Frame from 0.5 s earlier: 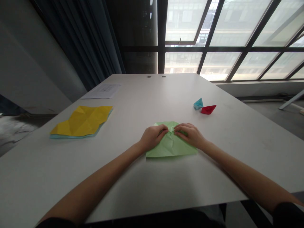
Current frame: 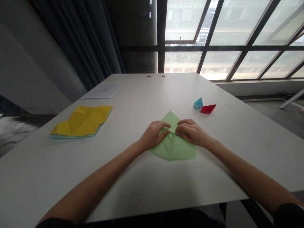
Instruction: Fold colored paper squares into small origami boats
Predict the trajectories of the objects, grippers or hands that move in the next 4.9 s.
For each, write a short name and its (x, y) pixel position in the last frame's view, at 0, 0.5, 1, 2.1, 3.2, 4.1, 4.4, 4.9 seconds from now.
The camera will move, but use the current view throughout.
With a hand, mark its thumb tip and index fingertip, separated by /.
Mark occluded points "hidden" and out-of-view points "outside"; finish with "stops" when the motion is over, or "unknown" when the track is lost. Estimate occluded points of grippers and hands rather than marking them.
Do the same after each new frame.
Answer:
light green origami paper: (172, 137) (174, 128) (171, 127) (170, 129) (169, 126) (172, 128) (175, 132) (172, 128)
left hand: (168, 131)/(170, 128) (170, 128)/(167, 121) (165, 125)/(166, 124) (165, 124)/(166, 124) (162, 121)/(163, 121) (171, 131)/(167, 122) (171, 131)/(172, 126) (158, 117)/(157, 115)
right hand: (178, 134)/(177, 132) (179, 127)/(179, 126) (186, 119)/(182, 115) (183, 120)/(180, 120) (177, 130)/(176, 129) (181, 125)/(180, 125) (179, 128)/(177, 121) (183, 127)/(180, 125)

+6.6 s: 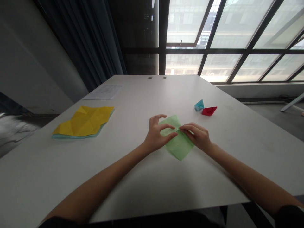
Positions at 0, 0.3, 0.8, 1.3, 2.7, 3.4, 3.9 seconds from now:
light green origami paper: (178, 137) (178, 139) (179, 135) (181, 129) (177, 139) (177, 137) (174, 131)
left hand: (174, 132)/(173, 128) (175, 134)/(176, 133) (173, 135)/(175, 131) (170, 129)/(168, 124) (175, 134)/(177, 132) (174, 137)/(176, 135) (171, 133)/(173, 130)
right hand: (184, 131)/(180, 130) (184, 132)/(179, 130) (186, 128)/(183, 126) (190, 124)/(188, 123) (183, 132)/(179, 130) (184, 136)/(179, 136) (184, 131)/(181, 130)

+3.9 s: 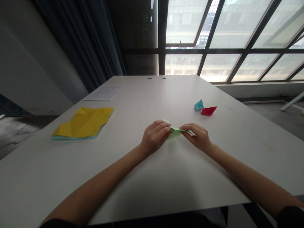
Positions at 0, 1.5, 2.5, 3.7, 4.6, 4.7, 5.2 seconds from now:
light green origami paper: (174, 132) (172, 141) (175, 132) (171, 134) (167, 128) stops
left hand: (171, 134)/(173, 131) (166, 138)/(168, 129) (165, 137)/(165, 137) (165, 137)/(168, 131) (168, 139)/(160, 129) (167, 137)/(162, 130) (167, 138)/(165, 127)
right hand: (183, 132)/(181, 131) (177, 136)/(173, 132) (177, 143)/(176, 142) (177, 142)/(177, 142) (176, 141)/(170, 140) (176, 141)/(171, 141) (180, 132)/(177, 132)

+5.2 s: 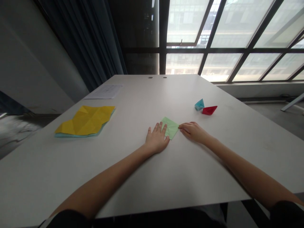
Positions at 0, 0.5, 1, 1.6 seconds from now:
left hand: (169, 136)/(166, 125) (173, 138)/(169, 129) (165, 134)/(163, 124) (161, 131)/(164, 121)

